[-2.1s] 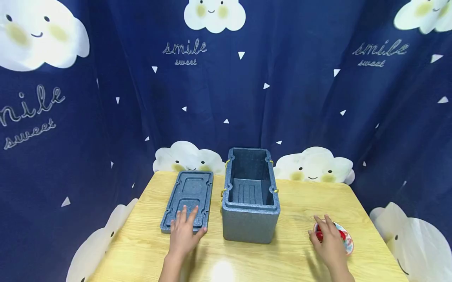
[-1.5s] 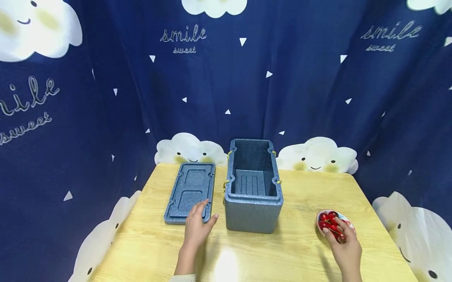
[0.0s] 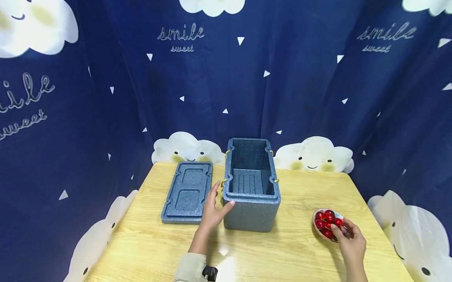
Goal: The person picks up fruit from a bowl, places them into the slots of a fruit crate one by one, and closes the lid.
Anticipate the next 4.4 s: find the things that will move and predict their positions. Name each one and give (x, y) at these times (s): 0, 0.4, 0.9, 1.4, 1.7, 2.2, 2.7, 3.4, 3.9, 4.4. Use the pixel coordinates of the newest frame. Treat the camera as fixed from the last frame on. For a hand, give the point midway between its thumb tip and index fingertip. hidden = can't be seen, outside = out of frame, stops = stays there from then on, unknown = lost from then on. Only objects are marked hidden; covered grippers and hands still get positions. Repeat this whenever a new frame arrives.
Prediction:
red cherry: hidden hidden hidden (340, 223) (339, 223) (337, 222) (333, 216) (300, 204) (279, 192) (269, 175)
right hand: (339, 221) (340, 219) (337, 216) (333, 216) (333, 217) (339, 219) (334, 213) (300, 203) (285, 192) (278, 178)

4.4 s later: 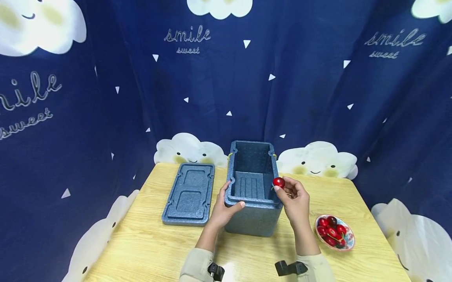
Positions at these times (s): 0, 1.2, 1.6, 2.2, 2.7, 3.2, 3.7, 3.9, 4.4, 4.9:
red cherry: (278, 183) (260, 155) (251, 165) (260, 190) stops
right hand: (281, 182) (262, 154) (254, 161) (252, 168) (258, 165) (275, 172) (289, 182) (294, 188) (302, 203) (310, 217)

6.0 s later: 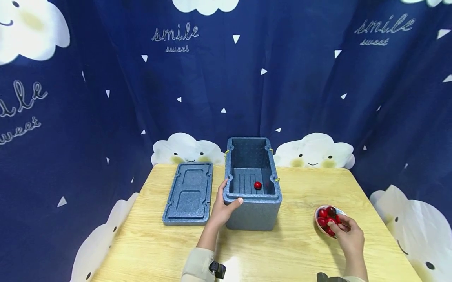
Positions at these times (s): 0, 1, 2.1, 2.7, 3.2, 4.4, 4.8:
red cherry: hidden (331, 225) (328, 219) (328, 217) (320, 211) (304, 181) (291, 176)
right hand: (336, 219) (326, 220) (331, 220) (330, 216) (322, 211) (306, 181) (294, 176)

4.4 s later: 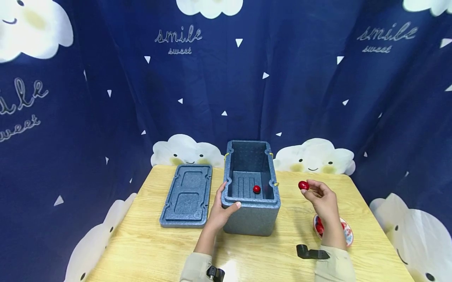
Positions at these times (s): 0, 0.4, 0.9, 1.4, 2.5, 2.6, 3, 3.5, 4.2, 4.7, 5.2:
red cherry: (304, 186) (291, 180) (281, 176) (269, 175) (250, 178) (249, 179) (248, 179) (249, 183) hidden hidden hidden
right hand: (306, 186) (293, 180) (283, 176) (272, 175) (253, 177) (253, 178) (251, 178) (253, 176) (274, 176) (292, 189) (303, 202)

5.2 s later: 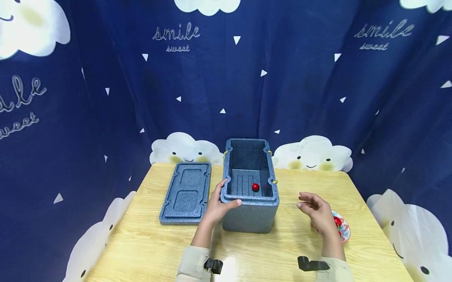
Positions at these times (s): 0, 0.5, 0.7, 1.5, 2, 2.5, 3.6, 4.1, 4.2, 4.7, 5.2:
right hand: (300, 199) (306, 205) (312, 208) (332, 224) (332, 224) (330, 224) stops

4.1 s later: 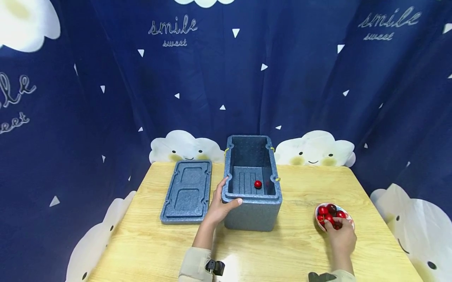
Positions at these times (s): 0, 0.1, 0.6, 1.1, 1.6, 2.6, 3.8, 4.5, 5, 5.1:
dark red cherry: (338, 225) (338, 225) (335, 223) (331, 222) (331, 218) (311, 202) (299, 175) (284, 162) (278, 155) (275, 157)
right hand: (333, 220) (333, 220) (331, 219) (333, 221) (333, 217) (313, 200) (301, 174) (286, 161) (280, 156) (276, 156)

